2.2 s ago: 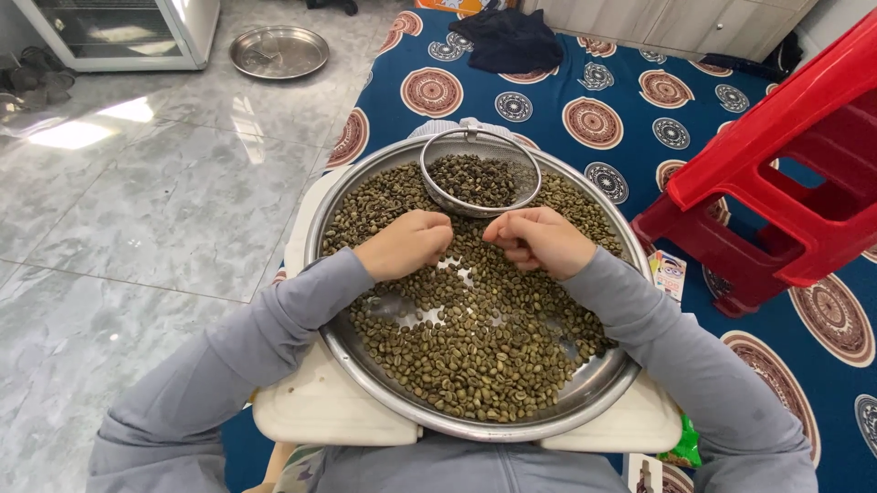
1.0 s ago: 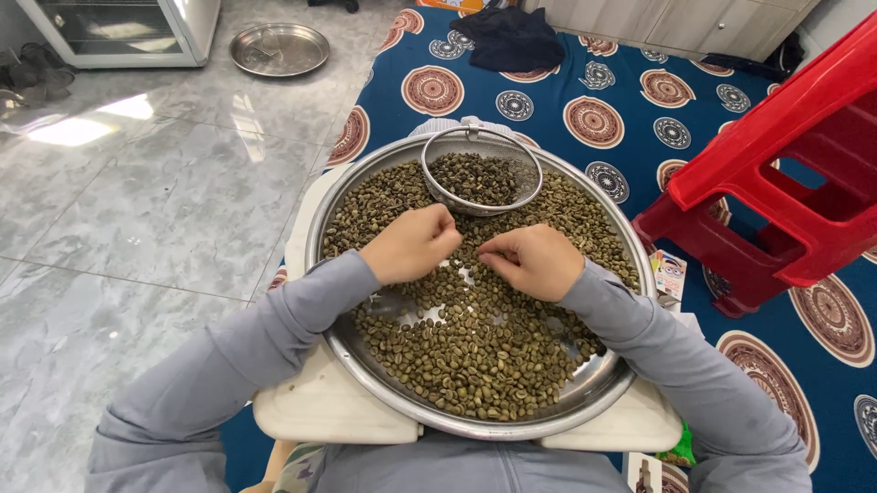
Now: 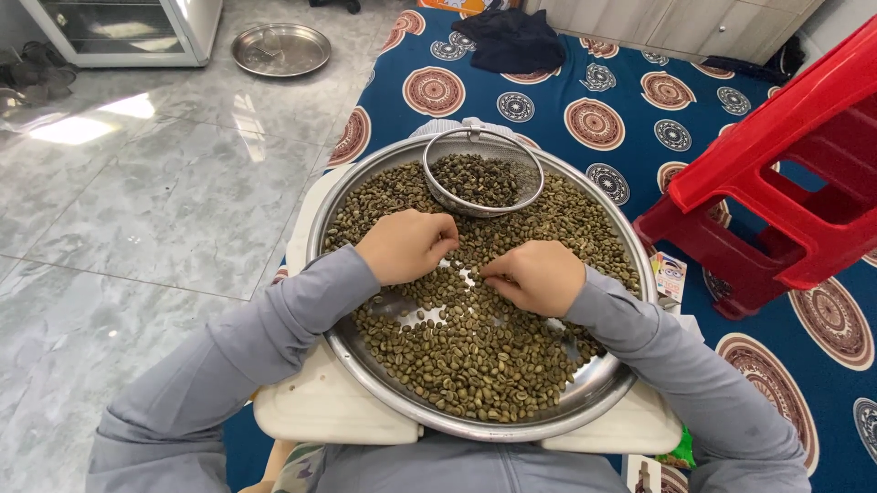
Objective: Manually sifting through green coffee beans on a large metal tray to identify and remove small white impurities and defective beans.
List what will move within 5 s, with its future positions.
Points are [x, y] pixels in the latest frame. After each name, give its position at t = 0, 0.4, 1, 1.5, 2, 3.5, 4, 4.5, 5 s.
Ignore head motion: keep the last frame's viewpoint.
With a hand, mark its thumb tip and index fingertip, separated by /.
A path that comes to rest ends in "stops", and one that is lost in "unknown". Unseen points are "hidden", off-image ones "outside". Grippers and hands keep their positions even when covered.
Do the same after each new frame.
left hand: [450, 237]/[449, 244] [440, 255]/[447, 252] [447, 238]/[444, 251] [458, 267]/[464, 267] [461, 263]/[455, 257] [439, 284]/[440, 285] [447, 291]/[439, 286] [405, 257]/[418, 269] [417, 284]/[421, 283]
right hand: [494, 278]/[487, 274] [490, 275]/[486, 268] [497, 244]/[501, 257] [507, 243]/[496, 255] [497, 253]/[483, 261] [469, 278]/[456, 275] [468, 267]/[461, 263] [470, 243]/[465, 259] [461, 290]/[452, 290]

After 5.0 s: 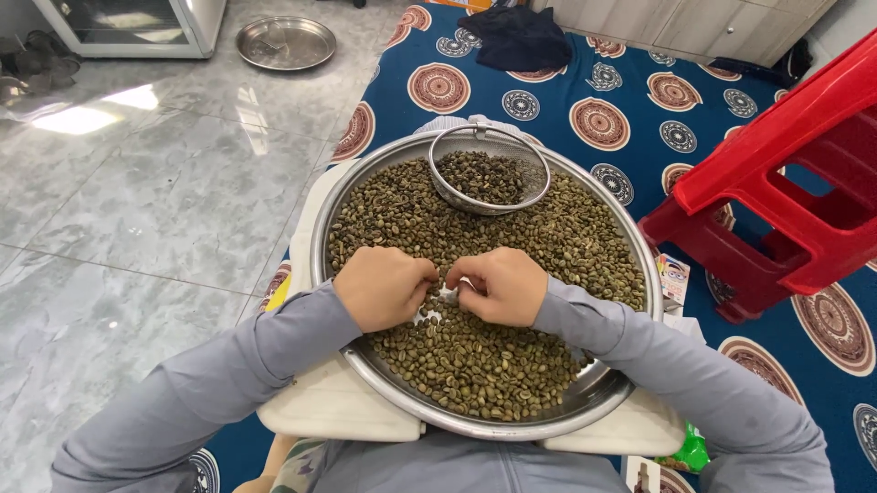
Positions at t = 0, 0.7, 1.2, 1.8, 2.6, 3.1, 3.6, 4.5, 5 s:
left hand: [421, 282]/[425, 281] [423, 284]/[427, 284] [426, 284]/[432, 284] [438, 281]/[447, 264] [477, 172]/[468, 166] [480, 166]/[489, 168] [427, 307]/[416, 306] [439, 298]/[436, 294] [431, 298]/[427, 290]
right hand: [465, 288]/[456, 288] [452, 282]/[447, 277] [472, 245]/[472, 251] [487, 250]/[473, 252] [458, 277]/[455, 269] [449, 267]/[450, 262] [494, 162]/[479, 146] [474, 276]/[456, 282] [468, 300]/[457, 298]

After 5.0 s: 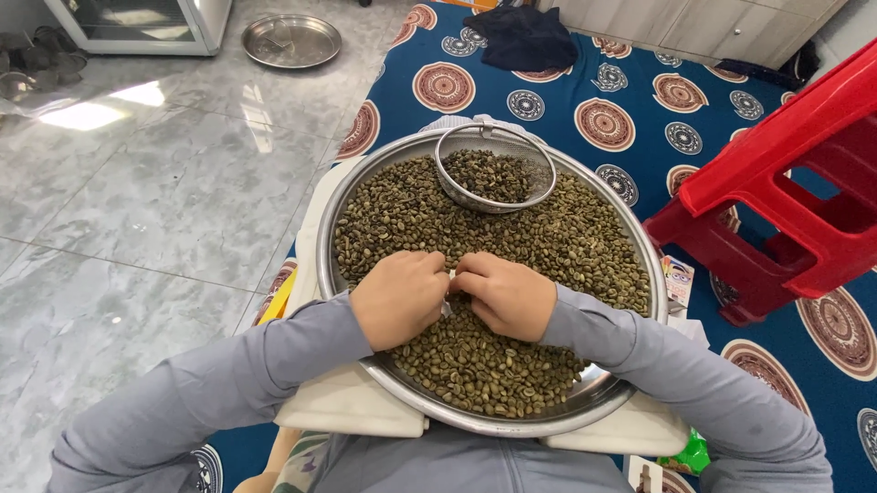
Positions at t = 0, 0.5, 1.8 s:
left hand: [439, 293]/[435, 285] [427, 265]/[424, 264] [427, 272]/[428, 266]
right hand: [475, 296]/[464, 294] [464, 298]/[454, 308] [470, 270]/[459, 266]

